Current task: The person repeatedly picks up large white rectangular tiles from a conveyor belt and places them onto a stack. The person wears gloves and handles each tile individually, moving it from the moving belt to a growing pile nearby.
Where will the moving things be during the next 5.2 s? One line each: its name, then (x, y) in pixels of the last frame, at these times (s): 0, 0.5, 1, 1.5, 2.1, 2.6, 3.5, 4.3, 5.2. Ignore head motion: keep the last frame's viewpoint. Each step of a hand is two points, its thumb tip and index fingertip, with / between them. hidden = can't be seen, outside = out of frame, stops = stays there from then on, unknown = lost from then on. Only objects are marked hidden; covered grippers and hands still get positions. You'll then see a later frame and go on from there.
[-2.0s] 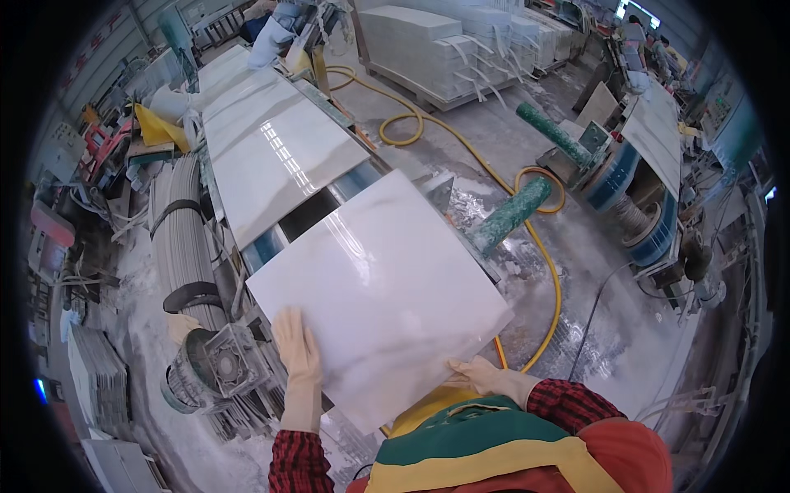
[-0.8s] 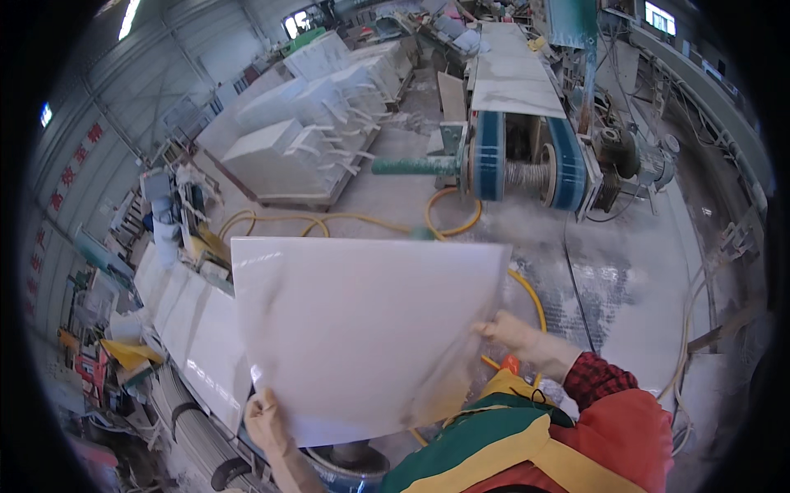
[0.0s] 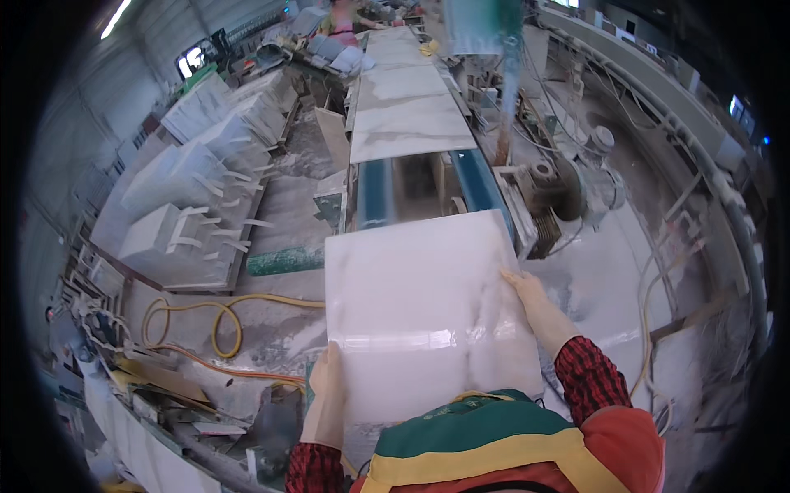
white marble tile: (426, 314) (421, 232) (419, 209) (420, 199) (427, 195) (422, 179) (416, 180) (426, 187) (411, 187)
left hand: (333, 343)/(333, 350) (348, 261)/(351, 275) (345, 272)/(345, 293) (348, 260)/(351, 282) (343, 269)/(346, 288) (357, 250)/(350, 274) (317, 317)/(314, 321) outside outside
right hand: (501, 280)/(508, 265) (509, 226)/(511, 236) (513, 287)/(523, 278) (516, 271)/(521, 275) (511, 261)/(514, 270) (526, 259)/(526, 270) (384, 267)/(373, 249) (504, 232)/(495, 221) (403, 419)/(400, 410)

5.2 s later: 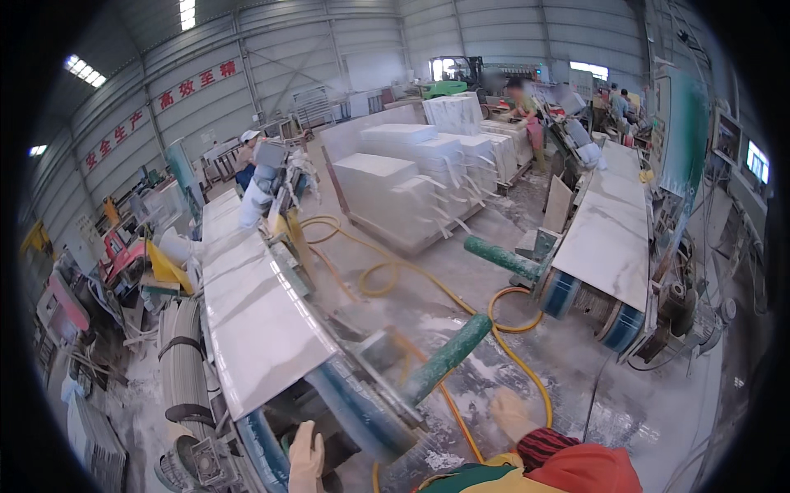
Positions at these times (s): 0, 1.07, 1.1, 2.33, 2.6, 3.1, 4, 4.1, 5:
left hand: (319, 437)/(309, 422) (273, 428)/(256, 414) (275, 427)/(257, 413) (281, 442)/(263, 427) (279, 442)/(261, 427) (273, 444)/(258, 428) (275, 448)/(259, 433) (278, 447)/(263, 432) (285, 451)/(269, 438)
right hand: (495, 401)/(496, 395) (354, 407)/(345, 393) (352, 402)/(343, 388) (340, 384)/(332, 368) (339, 385)/(331, 369) (339, 391)/(334, 372) (341, 393)/(332, 373) (344, 392)/(336, 373) (336, 385)/(331, 373)

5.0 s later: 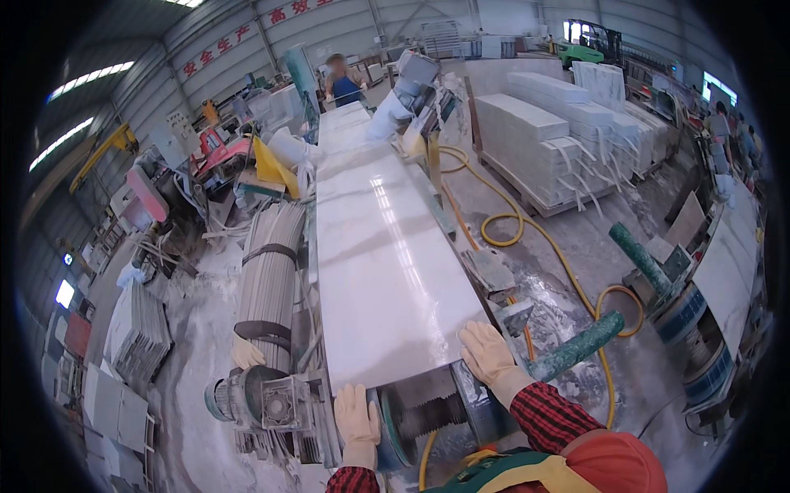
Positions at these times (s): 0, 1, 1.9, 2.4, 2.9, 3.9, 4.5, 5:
white marble tile: (397, 311) (398, 316) (400, 322) (401, 324) (401, 323) (401, 328) (402, 333) (403, 335)
left hand: (373, 405)/(361, 388) (377, 411)/(364, 394) (378, 418)/(365, 401) (378, 422)/(366, 407) (364, 391)/(350, 375) (365, 398)/(350, 383) (366, 401)/(353, 387) (367, 404)/(353, 390)
right hand: (465, 350)/(464, 335) (469, 356)/(468, 342) (472, 364)/(471, 348) (472, 368)/(471, 351) (462, 349)/(460, 326) (455, 331)/(455, 313) (457, 333)/(458, 317) (458, 336)/(459, 321)

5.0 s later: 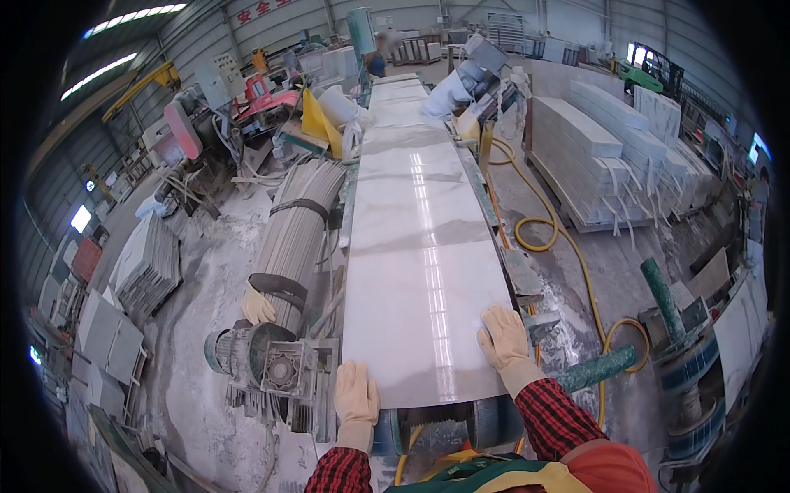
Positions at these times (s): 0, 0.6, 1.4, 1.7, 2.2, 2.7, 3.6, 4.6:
white marble tile: (427, 320) (428, 324) (428, 329) (429, 331) (428, 336) (429, 338) (426, 344) (436, 365)
left hand: (373, 383)/(362, 365) (371, 387)/(363, 371) (371, 392)/(365, 378) (371, 394)/(364, 380) (371, 398)/(363, 381) (378, 379)/(366, 354) (373, 384)/(364, 360) (377, 420)/(376, 399)
right hand: (482, 333)/(485, 318) (483, 337)/(486, 323) (484, 343)/(488, 328) (484, 345)/(487, 330) (484, 349)/(487, 334) (479, 332)/(482, 312) (485, 347)/(495, 322) (463, 428)/(460, 420)

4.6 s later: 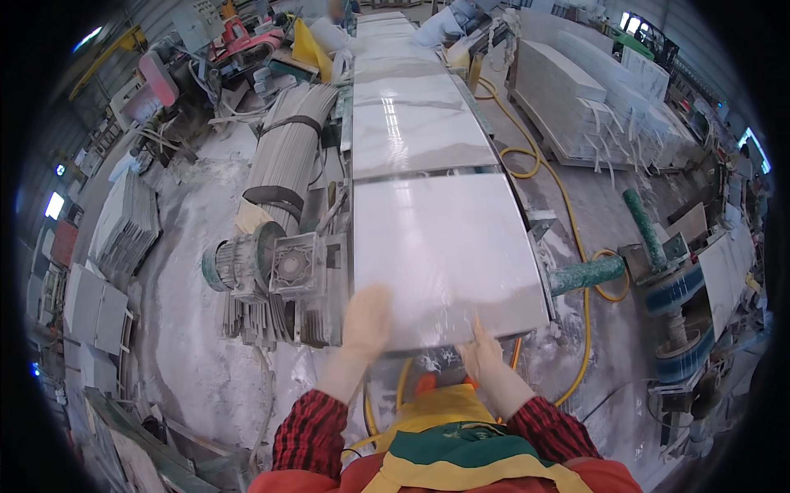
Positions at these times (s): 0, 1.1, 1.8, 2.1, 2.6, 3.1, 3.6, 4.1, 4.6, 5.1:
white marble tile: (444, 256) (445, 300) (457, 299) (454, 300) (567, 276) (635, 330) (649, 333) (666, 327) (674, 317) (678, 315)
left hand: (389, 318)/(389, 294) (387, 339)/(390, 318) (400, 237)/(406, 211) (419, 210)/(400, 213) (501, 190)/(482, 205) (614, 263)/(601, 272) (646, 270)/(631, 272) (658, 271)/(646, 275) stops
right hand: (474, 324)/(468, 319) (481, 379)/(461, 378) (465, 384)/(451, 385) (454, 379)/(448, 373) (588, 369)/(579, 364) (674, 384)/(673, 377) (683, 369)/(679, 370) (669, 394)/(662, 391) (663, 389)/(657, 391) (675, 385)/(664, 387)

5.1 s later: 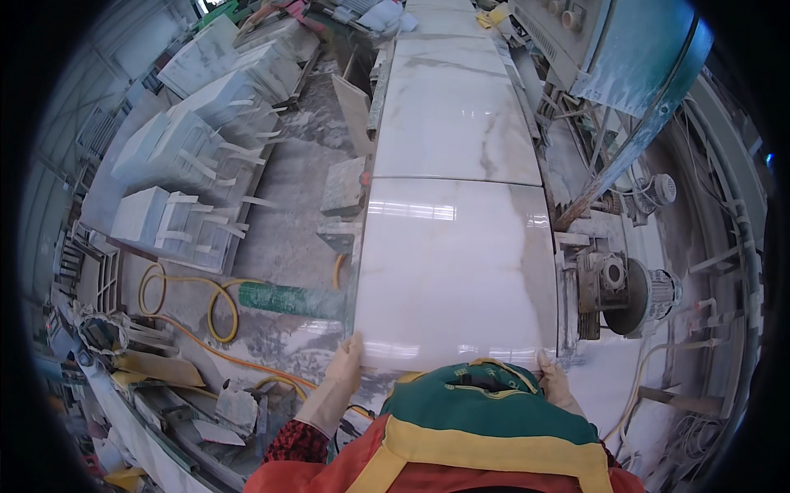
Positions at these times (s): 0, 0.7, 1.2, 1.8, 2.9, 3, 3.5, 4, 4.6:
white marble tile: (454, 269) (457, 264) (459, 255) (448, 253) (430, 317) stops
white marble tile: (190, 489) (190, 489) (190, 489) (190, 489) (190, 489) (190, 489) (190, 489) outside outside
left hand: (356, 332)/(362, 338) (353, 326)/(361, 333) (318, 344)/(333, 360) (286, 455)/(297, 454) outside outside outside outside outside
right hand: (546, 352)/(536, 355) (530, 367)/(536, 356) (554, 344)/(554, 339) (409, 323)/(396, 311) (445, 446)/(446, 438) (422, 457)/(424, 450) outside outside outside

